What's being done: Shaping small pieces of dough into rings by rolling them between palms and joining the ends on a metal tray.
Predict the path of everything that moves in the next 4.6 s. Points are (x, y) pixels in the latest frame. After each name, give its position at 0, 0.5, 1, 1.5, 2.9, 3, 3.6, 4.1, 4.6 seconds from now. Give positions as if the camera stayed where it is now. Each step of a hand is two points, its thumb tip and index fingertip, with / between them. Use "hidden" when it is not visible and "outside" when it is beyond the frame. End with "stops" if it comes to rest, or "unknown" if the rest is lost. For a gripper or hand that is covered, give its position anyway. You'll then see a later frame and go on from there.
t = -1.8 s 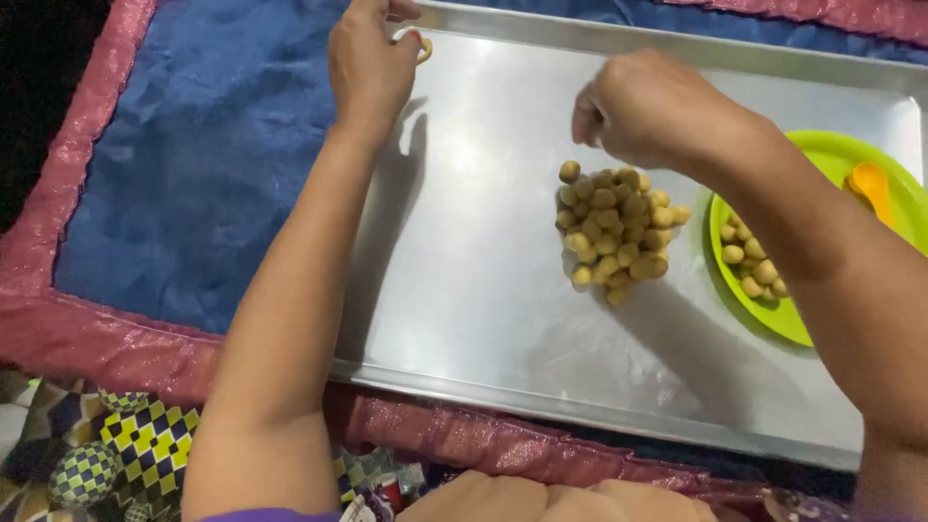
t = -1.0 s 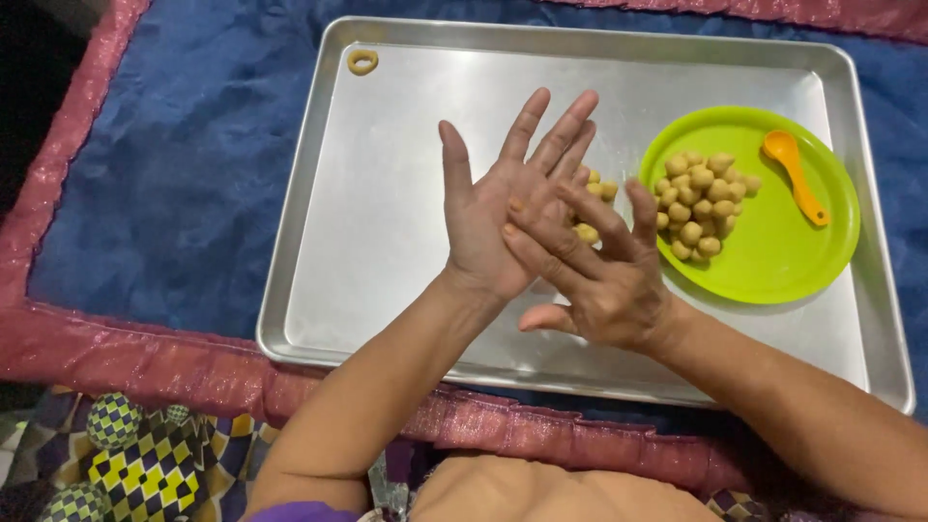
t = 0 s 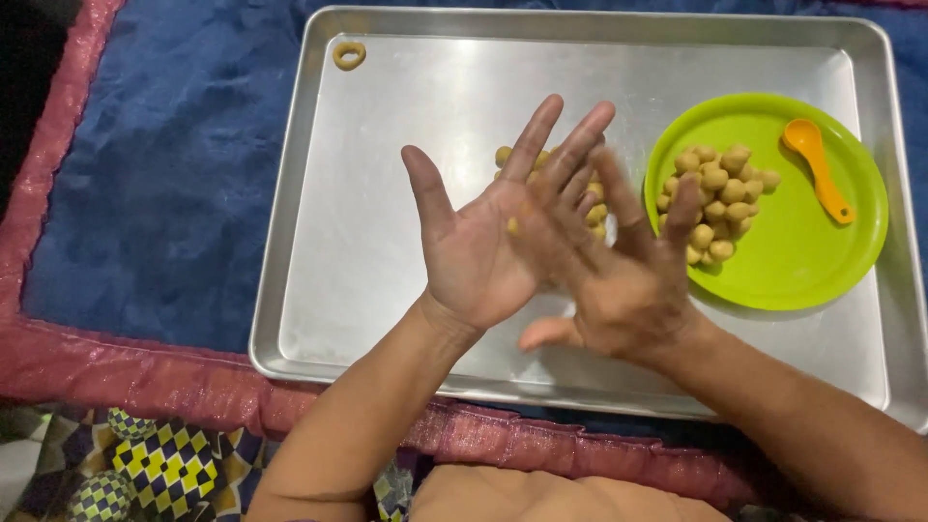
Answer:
yellow dough piece: (525, 232) (525, 233) (505, 254) (532, 241) (500, 260) (500, 258) (503, 246) (504, 237) (501, 253)
left hand: (402, 151)/(557, 100) (409, 150)/(561, 104) (410, 155)/(560, 108) (413, 149)/(580, 115) (410, 155)/(559, 111) (409, 155)/(555, 111) (410, 163)/(555, 119) (403, 165)/(547, 126) (412, 170)/(557, 119)
right hand: (516, 345)/(513, 207) (507, 332)/(522, 192) (502, 369)/(491, 247) (538, 324)/(549, 166) (493, 375)/(477, 257) (489, 350)/(487, 220) (489, 360)/(482, 229) (481, 349)/(492, 207) (487, 370)/(478, 240)

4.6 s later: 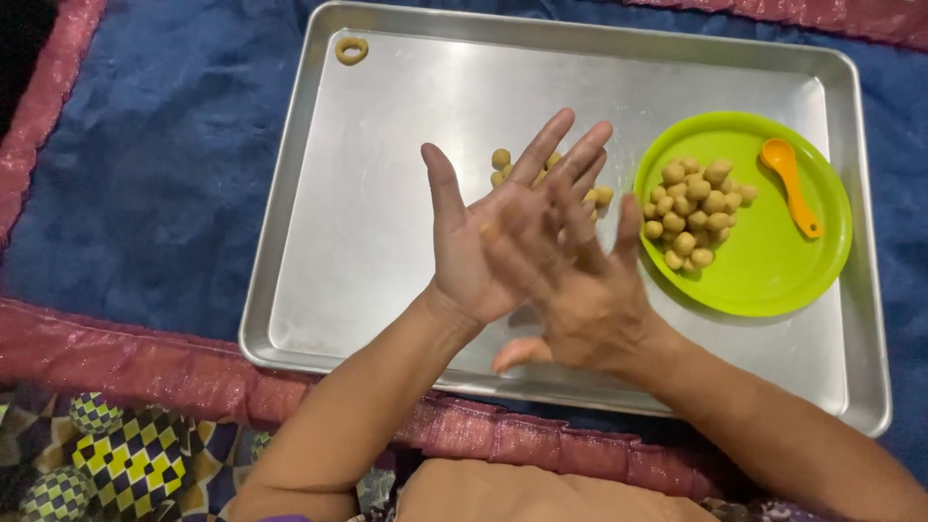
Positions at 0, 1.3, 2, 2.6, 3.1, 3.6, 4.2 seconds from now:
yellow dough piece: (505, 245) (541, 156) (564, 163) (530, 151) (346, 83) (339, 81) (331, 77)
left hand: (421, 156)/(566, 116) (536, 147)/(544, 138) (549, 181)/(549, 160) (525, 153)/(523, 137) (336, 83)/(328, 66) (323, 67)/(313, 50) (449, 36)/(454, 15)
right hand: (484, 361)/(482, 230) (534, 197)/(552, 171) (573, 168)/(582, 148) (533, 144)/(539, 131) (360, 69)/(362, 71) (345, 68)/(348, 71) (538, 160)/(524, 154)

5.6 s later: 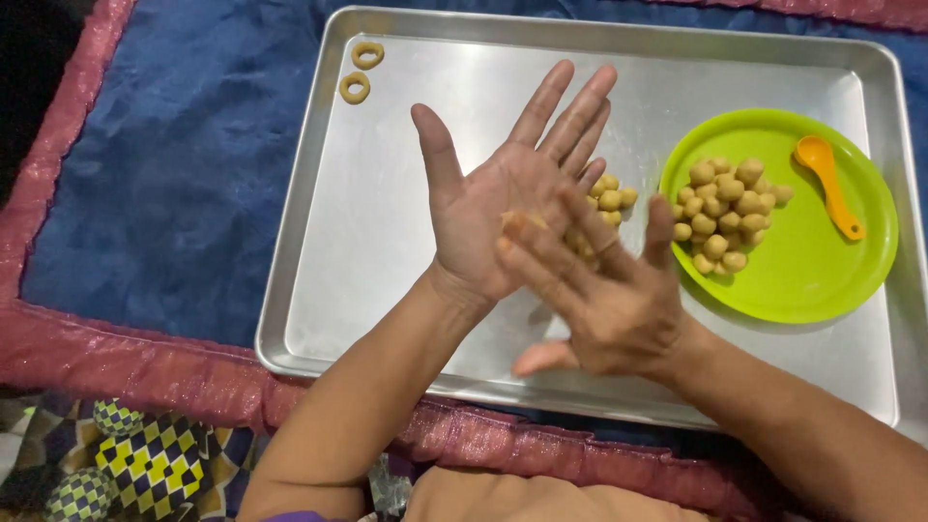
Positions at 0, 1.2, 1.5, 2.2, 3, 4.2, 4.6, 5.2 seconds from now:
yellow dough piece: (525, 220) (543, 201) (550, 199) (569, 211) (533, 227) (529, 212) (525, 212) (531, 201)
left hand: (408, 117)/(567, 65) (416, 106)/(578, 63) (442, 106)/(587, 78) (464, 101)/(614, 87) (421, 108)/(582, 63) (434, 107)/(595, 80) stops
right hand: (510, 370)/(499, 238) (522, 360)/(509, 241) (532, 332)/(527, 229) (582, 245)/(580, 206) (522, 369)/(508, 232) (518, 336)/(513, 206) (508, 347)/(509, 210) (512, 324)/(519, 180)

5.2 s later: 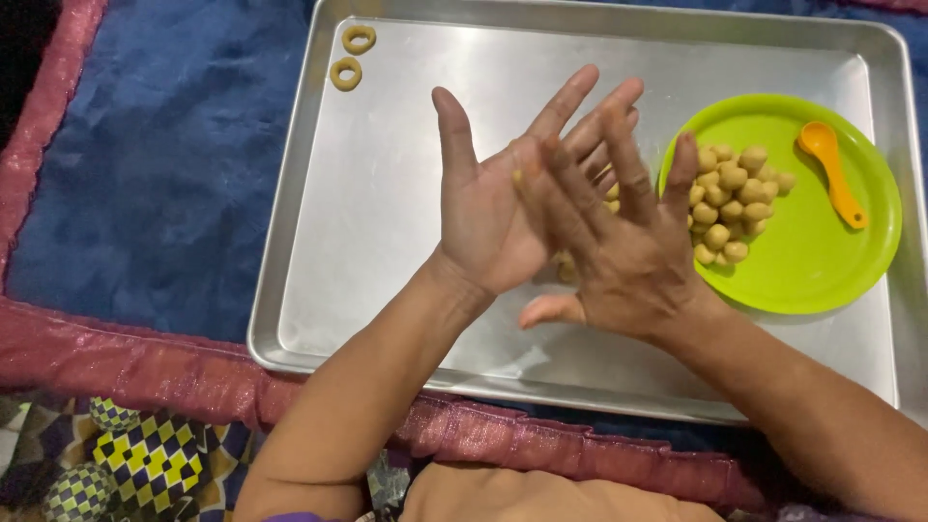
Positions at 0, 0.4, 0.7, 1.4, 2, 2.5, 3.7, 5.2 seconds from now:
yellow dough piece: (529, 193) (528, 185) (535, 185) (578, 180) (559, 140) (581, 147) (376, 109) (335, 109)
left hand: (428, 101)/(593, 70) (432, 96)/(602, 68) (428, 101)/(599, 67) (525, 121)/(626, 99) (562, 118)/(593, 98) (578, 134)/(586, 87) (356, 100)/(348, 66) (436, 52)/(434, 25)
right hand: (511, 319)/(517, 172) (506, 309)/(516, 165) (515, 310)/(530, 156) (582, 176)/(600, 174) (565, 195)/(581, 169) (611, 166)/(615, 143) (381, 96)/(379, 96) (528, 176)/(514, 156)

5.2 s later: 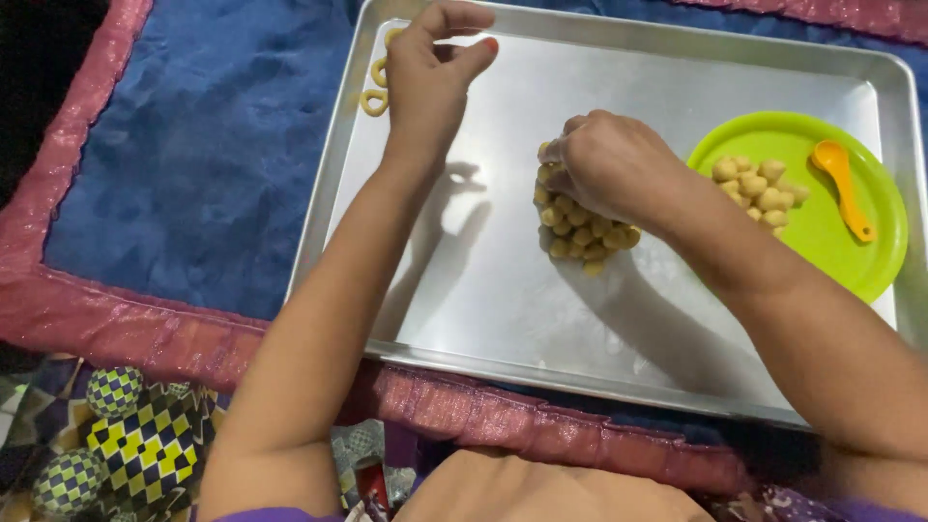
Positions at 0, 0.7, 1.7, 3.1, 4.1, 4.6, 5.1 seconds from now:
yellow dough piece: hidden hidden (590, 205) (600, 204) (564, 214) (569, 202) (574, 190)
left hand: (488, 49)/(489, 22) (475, 117)/(597, 53) (476, 108)/(639, 65) (485, 97)/(646, 78) (487, 99)/(639, 73) (491, 97)/(644, 75) (490, 98)/(646, 78)
right hand: (563, 176)/(550, 157) (540, 327)/(558, 186) (546, 307)/(592, 162) (597, 285)/(625, 135) (544, 331)/(538, 212) (549, 312)/(557, 176) (545, 305)/(566, 156)

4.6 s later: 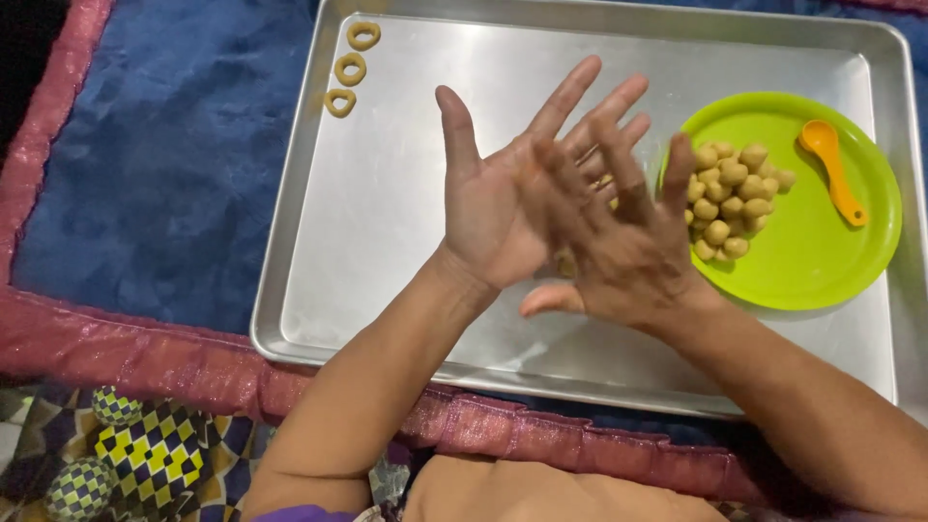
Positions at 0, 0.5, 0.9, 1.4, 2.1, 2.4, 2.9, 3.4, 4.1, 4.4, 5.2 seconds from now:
yellow dough piece: (526, 199) (531, 186) (527, 194) (522, 203) (586, 172) (606, 142) (572, 146) (602, 159) (470, 136) (352, 142) (338, 141)
left hand: (433, 97)/(592, 64) (433, 98)/(595, 66) (434, 101)/(601, 71) (435, 104)/(601, 70) (553, 127)/(611, 110) (600, 161)/(606, 146) (558, 120)/(541, 96) (579, 175)/(590, 158) (460, 139)/(456, 104) (335, 138)/(332, 114) (310, 124)/(311, 102)
right hand: (516, 311)/(512, 174) (512, 305)/(521, 152) (504, 326)/(507, 187) (503, 336)/(501, 202) (585, 181)/(594, 169) (643, 145)/(627, 107) (634, 172)/(621, 137) (619, 160)/(618, 143) (480, 120)/(478, 113) (363, 129)/(363, 133) (357, 108)/(361, 105)

